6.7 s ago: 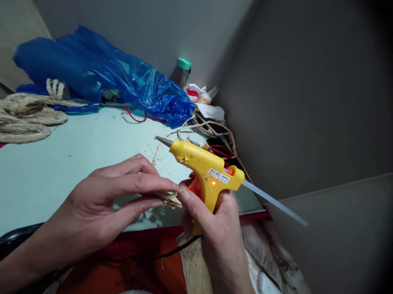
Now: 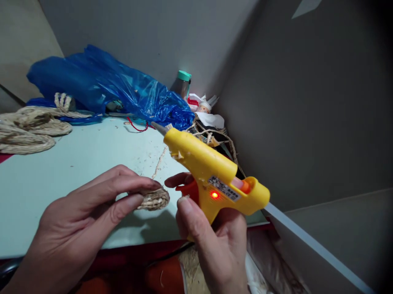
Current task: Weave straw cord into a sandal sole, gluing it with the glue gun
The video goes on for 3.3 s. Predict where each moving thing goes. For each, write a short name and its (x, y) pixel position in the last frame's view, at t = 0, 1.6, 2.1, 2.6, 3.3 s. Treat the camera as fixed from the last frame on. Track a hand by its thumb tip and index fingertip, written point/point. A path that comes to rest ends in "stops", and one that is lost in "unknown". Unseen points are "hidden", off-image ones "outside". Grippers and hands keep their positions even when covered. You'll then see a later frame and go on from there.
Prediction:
yellow hot glue gun: (212, 173) (206, 190) (219, 191) (196, 179) (183, 195)
partly woven straw sole with cord: (149, 198) hidden (150, 196) (133, 206) (129, 193)
right hand: (180, 193)/(179, 184) (180, 209)/(190, 192) (191, 204)/(186, 200) (167, 196)/(164, 188) (130, 208)/(156, 193)

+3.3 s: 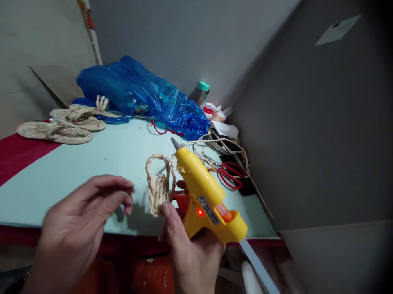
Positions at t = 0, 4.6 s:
partly woven straw sole with cord: (160, 188) (156, 151)
left hand: (134, 192)/(134, 190) (162, 142)/(162, 142)

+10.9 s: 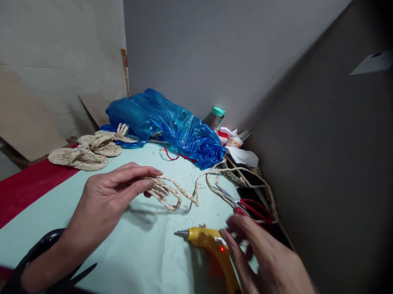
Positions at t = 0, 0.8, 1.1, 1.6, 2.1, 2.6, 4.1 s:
partly woven straw sole with cord: (161, 190) (165, 197) (165, 199) (168, 199) (170, 200) (171, 207) (183, 211)
left hand: (155, 178)/(160, 174) (158, 184)/(163, 181) (156, 183)/(161, 183) (165, 188)/(169, 186) (169, 194)/(176, 192) (173, 198)/(176, 199) (180, 208)/(190, 206)

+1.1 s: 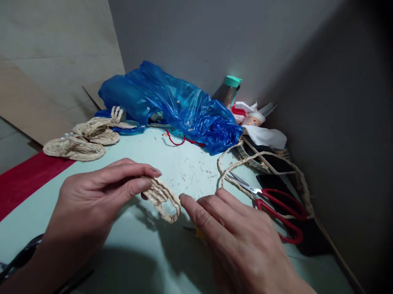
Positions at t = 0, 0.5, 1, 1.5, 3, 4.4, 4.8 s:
partly woven straw sole with cord: (161, 196) (165, 196) (167, 198) (170, 204) (188, 208) (188, 194) (189, 196)
left hand: (149, 176)/(156, 175) (161, 181)/(166, 179) (166, 189)/(173, 187) (172, 193)/(176, 194) (183, 205)/(196, 202) (179, 190)/(190, 188) (180, 192)/(191, 194)
right hand: (208, 223)/(180, 201) (178, 221)/(182, 192) (170, 205)/(173, 197) (186, 209)/(175, 208) (195, 231)/(212, 231) (197, 217)/(198, 191) (197, 212)/(192, 195)

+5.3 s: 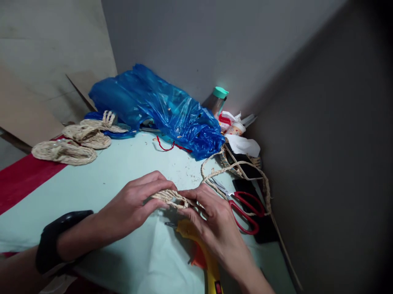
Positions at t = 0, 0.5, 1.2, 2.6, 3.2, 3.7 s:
partly woven straw sole with cord: (172, 198) (179, 181) (185, 174) (199, 189) (182, 209) (186, 209)
left hand: (165, 194)/(176, 193) (156, 172)/(158, 151) (150, 160)/(144, 161) (200, 149)/(191, 156) (217, 124)/(185, 151) (239, 139)/(238, 152)
right hand: (182, 207)/(177, 200) (194, 195)/(189, 187) (192, 185)/(192, 175) (248, 106)/(240, 108) (231, 151)/(224, 142) (264, 151)/(260, 140)

